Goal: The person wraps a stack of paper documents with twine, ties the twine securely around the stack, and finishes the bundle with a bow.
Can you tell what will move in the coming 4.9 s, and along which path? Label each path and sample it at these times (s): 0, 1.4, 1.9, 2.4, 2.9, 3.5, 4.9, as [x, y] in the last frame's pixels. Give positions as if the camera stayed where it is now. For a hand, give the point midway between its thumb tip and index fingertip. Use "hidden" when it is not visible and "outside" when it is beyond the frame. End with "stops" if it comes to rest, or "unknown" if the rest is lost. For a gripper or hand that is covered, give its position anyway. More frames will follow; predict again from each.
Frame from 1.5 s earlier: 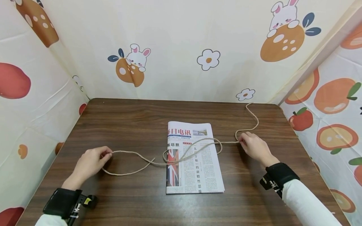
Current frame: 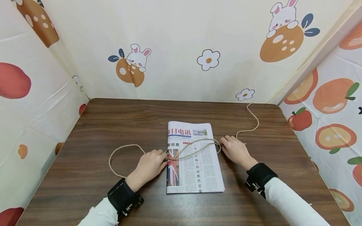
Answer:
left hand: [165, 163] [153, 160] [167, 158] [165, 161] [171, 168] [186, 177] [167, 158]
right hand: [223, 146] [225, 142] [217, 145] [217, 139] [209, 128] [197, 126] [221, 142]

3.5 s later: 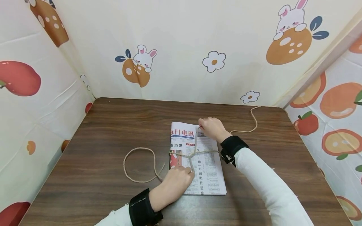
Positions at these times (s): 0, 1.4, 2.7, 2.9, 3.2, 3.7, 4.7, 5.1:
left hand: [189, 178] [170, 158] [164, 156] [164, 157] [164, 154] [161, 150] [159, 148] [158, 145]
right hand: [201, 128] [225, 144] [224, 149] [224, 149] [225, 151] stops

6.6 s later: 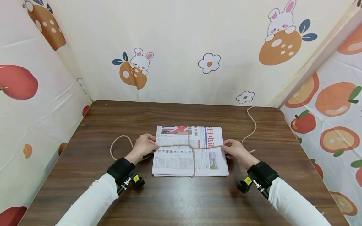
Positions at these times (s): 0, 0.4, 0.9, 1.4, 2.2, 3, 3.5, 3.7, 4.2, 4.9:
stack of folded newspapers: [190, 151] [191, 138] [197, 137] [192, 157] stops
length of tan twine: [191, 147] [193, 137] [197, 135] [192, 156] stops
left hand: [156, 145] [155, 134] [159, 138] [158, 162] [151, 159] [131, 150] [132, 149] [141, 152] [150, 155] [146, 156]
right hand: [223, 147] [227, 136] [235, 138] [231, 162] [237, 162] [249, 162] [245, 163] [240, 162] [235, 157] [235, 152]

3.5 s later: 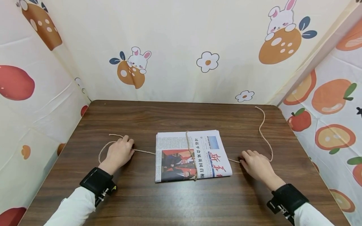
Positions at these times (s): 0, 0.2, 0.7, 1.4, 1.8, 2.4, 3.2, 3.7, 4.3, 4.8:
left hand: [131, 149] [140, 151] [149, 154] [146, 155] [129, 149] [98, 153] [116, 136] [157, 132] [181, 140] [175, 141]
right hand: [244, 161] [238, 160] [233, 155] [233, 150] [232, 151] [228, 149] [220, 144] [203, 145] [185, 145] [195, 142]

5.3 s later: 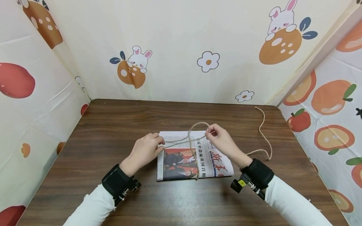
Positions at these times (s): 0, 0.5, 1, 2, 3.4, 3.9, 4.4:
left hand: [163, 148] [162, 154] [160, 154] [158, 154] [156, 153] stops
right hand: [207, 134] [230, 127] [239, 142] [243, 147] [267, 140] [275, 132] [288, 119]

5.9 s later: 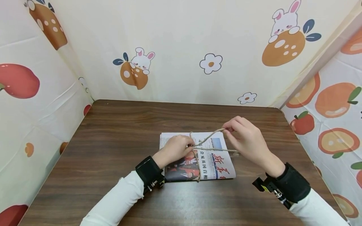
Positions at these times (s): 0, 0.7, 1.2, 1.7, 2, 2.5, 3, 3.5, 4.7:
left hand: [194, 147] [186, 136] [183, 135] [183, 137] [185, 139] [184, 143] [182, 145] [183, 148] [188, 153]
right hand: [226, 130] [225, 119] [222, 122] [217, 127] [209, 136] [201, 150] [198, 161] [199, 160] [199, 156]

